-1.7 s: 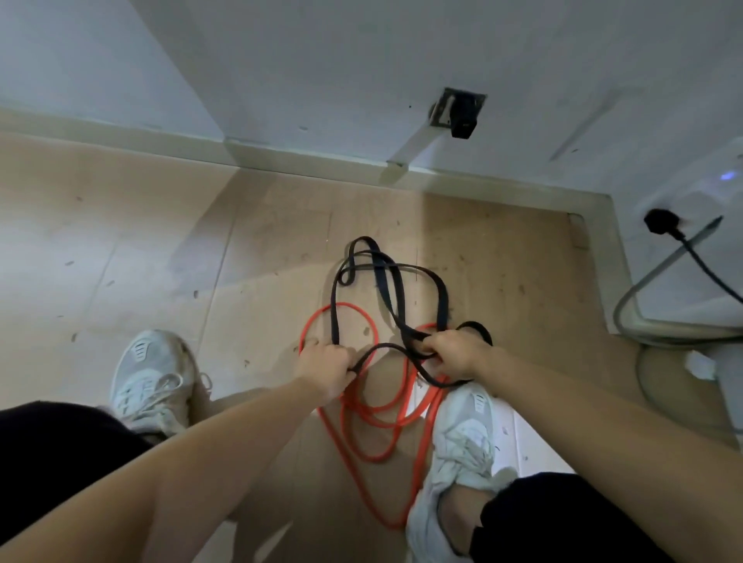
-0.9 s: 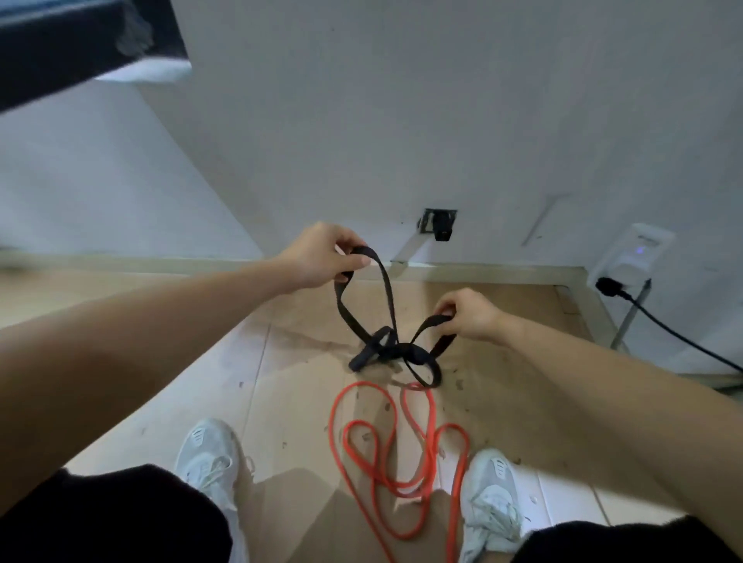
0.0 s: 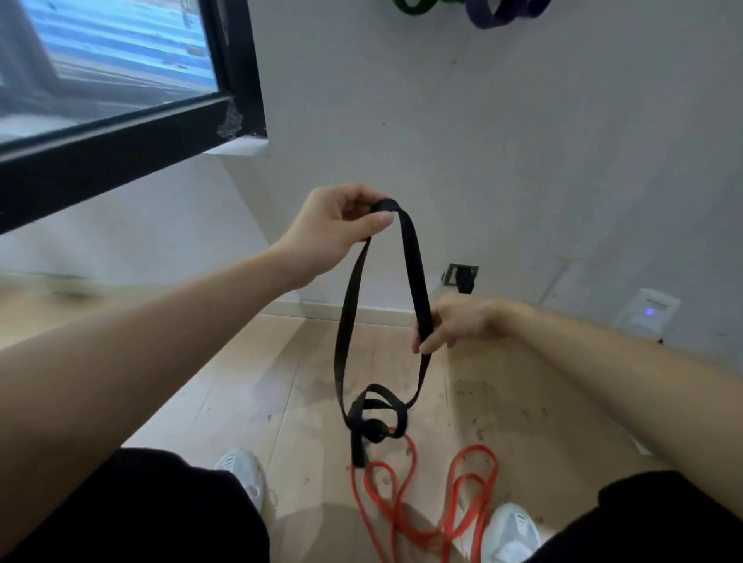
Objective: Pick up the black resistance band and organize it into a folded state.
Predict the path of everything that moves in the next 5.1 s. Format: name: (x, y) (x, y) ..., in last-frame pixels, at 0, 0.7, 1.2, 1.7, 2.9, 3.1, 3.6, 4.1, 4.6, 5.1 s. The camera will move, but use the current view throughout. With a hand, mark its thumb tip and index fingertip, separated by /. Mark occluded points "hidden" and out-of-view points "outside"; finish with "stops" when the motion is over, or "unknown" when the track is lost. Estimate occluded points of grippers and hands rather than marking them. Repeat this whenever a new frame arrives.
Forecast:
black resistance band: (347, 319) (416, 331) (413, 335) (407, 365) (425, 310) (414, 323) (433, 333) (389, 340) (377, 323) (345, 311)
left hand: (386, 218)/(390, 209) (312, 215)/(305, 206) (322, 289)/(323, 281) (348, 290)/(355, 275) (335, 236)/(323, 235) (345, 259)/(338, 254) (325, 307)/(327, 290) (426, 298)/(422, 267) (398, 292)/(403, 282) (394, 256)/(401, 254)
right hand: (423, 350)/(412, 349) (477, 230)/(475, 227) (435, 273)/(434, 259) (418, 285)/(419, 279) (524, 183)/(506, 162) (462, 240)/(458, 233) (465, 212)/(461, 201) (427, 227)/(416, 214) (474, 231)/(464, 220) (457, 261)/(438, 228)

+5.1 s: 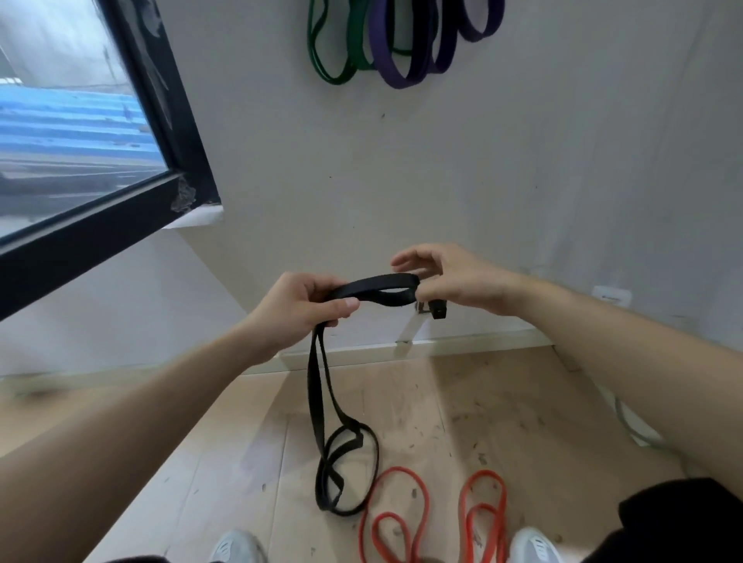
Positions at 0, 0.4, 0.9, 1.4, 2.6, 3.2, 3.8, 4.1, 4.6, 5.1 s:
black resistance band: (316, 366) (317, 389) (343, 366) (341, 283) (315, 324) (304, 314) (367, 380) (339, 361) (363, 299) (322, 322)
left hand: (354, 303)/(360, 300) (363, 316)/(364, 304) (371, 347)/(365, 341) (345, 297)/(351, 282) (337, 298)/(329, 289) (323, 268)/(330, 261) (382, 294)/(389, 280) (375, 310)/(367, 283) (370, 321)/(364, 313) (357, 290)/(362, 273)
right hand: (414, 297)/(392, 268) (369, 306)/(382, 312) (402, 238)/(398, 251) (483, 210)/(470, 226) (468, 248)/(461, 260) (458, 287)/(455, 291) (380, 323)/(370, 293) (381, 298)/(375, 289) (442, 229)/(435, 221) (452, 295)/(445, 287)

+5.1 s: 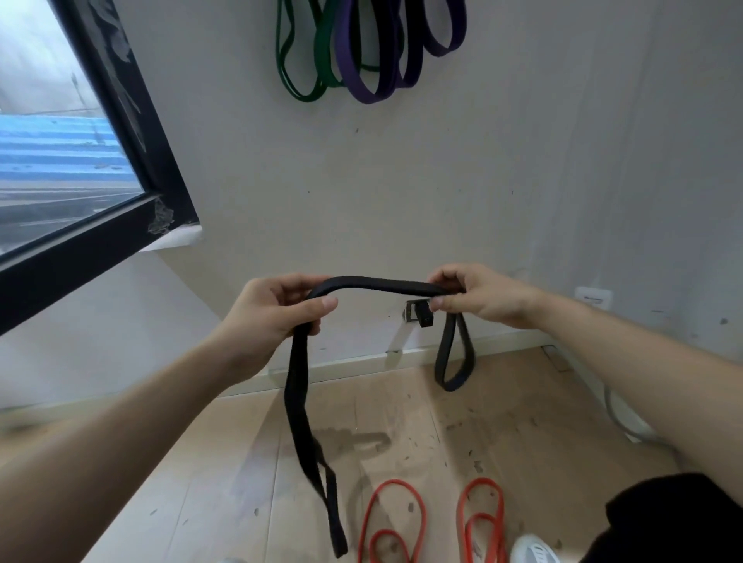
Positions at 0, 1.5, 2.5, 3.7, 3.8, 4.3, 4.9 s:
black resistance band: (301, 339) (359, 267) (368, 283) (393, 268) (392, 263) (397, 268) (389, 253)
left hand: (332, 305)/(338, 288) (328, 301)/(335, 275) (350, 275)/(361, 271) (372, 276)/(376, 270) (375, 295)/(376, 277) (363, 306)/(375, 291) (370, 305)/(365, 308)
right hand: (432, 304)/(424, 297) (440, 233)/(429, 241) (375, 344)/(362, 323) (384, 278)/(380, 280) (387, 272)/(384, 274) (395, 275)/(398, 276) (398, 254)/(396, 256)

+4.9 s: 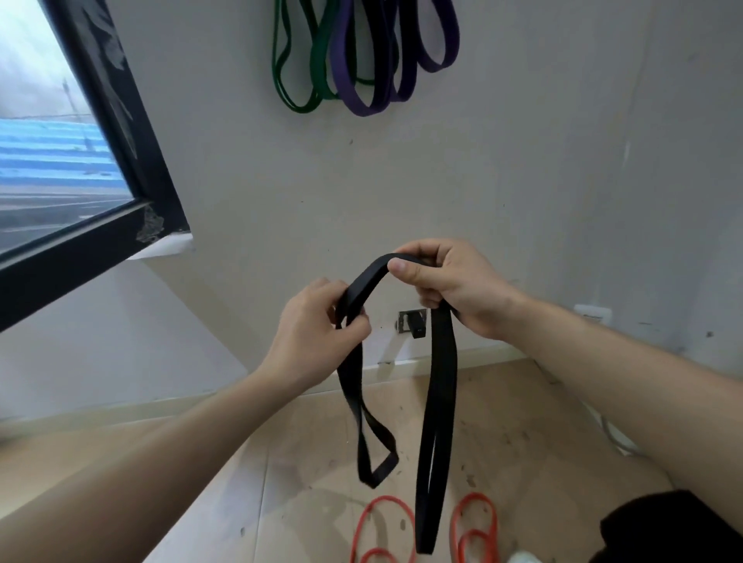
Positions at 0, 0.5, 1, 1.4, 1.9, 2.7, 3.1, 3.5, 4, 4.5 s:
black resistance band: (383, 265) (391, 268) (373, 307) (370, 277) (428, 231) (419, 255) (426, 256) (425, 298) (396, 367) (440, 365)
left hand: (363, 317)/(358, 321) (349, 303)/(355, 292) (358, 306)/(366, 298) (365, 338)/(366, 320) (345, 309)/(349, 296) (329, 300)/(349, 287) (342, 298)/(343, 280) (318, 284)/(326, 275) (362, 312)/(364, 300) (349, 346)/(351, 333)
right hand: (392, 267)/(390, 268) (427, 257)/(418, 264) (368, 345)/(359, 331) (375, 278)/(370, 285) (441, 228)/(438, 237) (435, 250)/(429, 268) (431, 254)/(426, 275) (417, 320)/(418, 312) (360, 315)/(355, 315) (400, 273)/(399, 289)

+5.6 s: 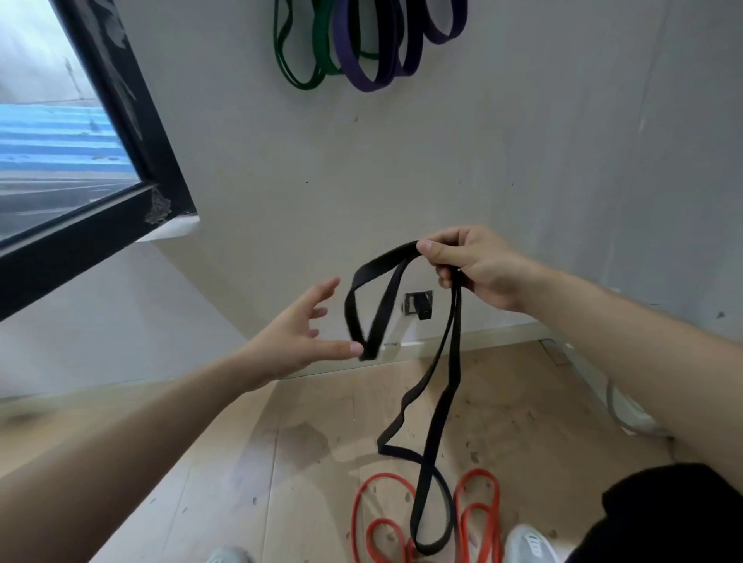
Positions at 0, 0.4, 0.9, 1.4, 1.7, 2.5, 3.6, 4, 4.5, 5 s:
black resistance band: (454, 337) (464, 319) (481, 322) (456, 345) (424, 357) (400, 329) (373, 293) (366, 291) (361, 269) (366, 275)
left hand: (368, 353)/(342, 279) (354, 353)/(352, 343) (313, 305)/(316, 295) (329, 326)/(327, 312) (379, 324)/(373, 287) (300, 251)/(308, 264) (380, 322)/(379, 308) (359, 307)/(359, 308) (350, 311)/(348, 297) (364, 303)/(356, 285)
right hand: (419, 248)/(413, 255) (438, 229)/(436, 237) (451, 242)/(449, 249) (428, 272)/(419, 264) (400, 313)/(388, 293) (402, 353)/(398, 345) (381, 303)/(371, 291) (388, 369)/(381, 361) (379, 288)/(371, 261) (375, 284)/(361, 267)

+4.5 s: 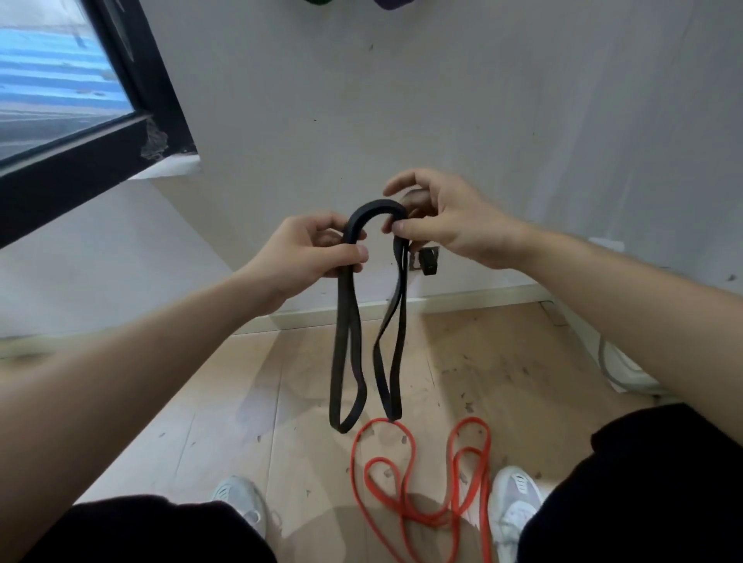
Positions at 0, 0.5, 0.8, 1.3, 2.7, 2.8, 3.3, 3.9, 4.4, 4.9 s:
black resistance band: (377, 208) (383, 214) (380, 218) (371, 270) (370, 274) (372, 273) (372, 258) (357, 246) (368, 254) (378, 213)
left hand: (364, 252)/(361, 239) (380, 242)/(371, 224) (376, 237)/(371, 219) (399, 298)/(397, 281) (352, 298)/(367, 286) (359, 295)/(367, 278) (375, 289)/(368, 276) (367, 260)/(365, 256) (374, 282)/(373, 265) (374, 227)/(372, 229)
right hand: (395, 229)/(388, 201) (392, 224)/(378, 204) (389, 229)/(370, 209) (407, 171)/(394, 151) (481, 157)/(464, 139) (486, 156)/(470, 137) (499, 164)/(484, 142) (451, 262)/(435, 235) (383, 252)/(378, 248) (420, 240)/(416, 235)

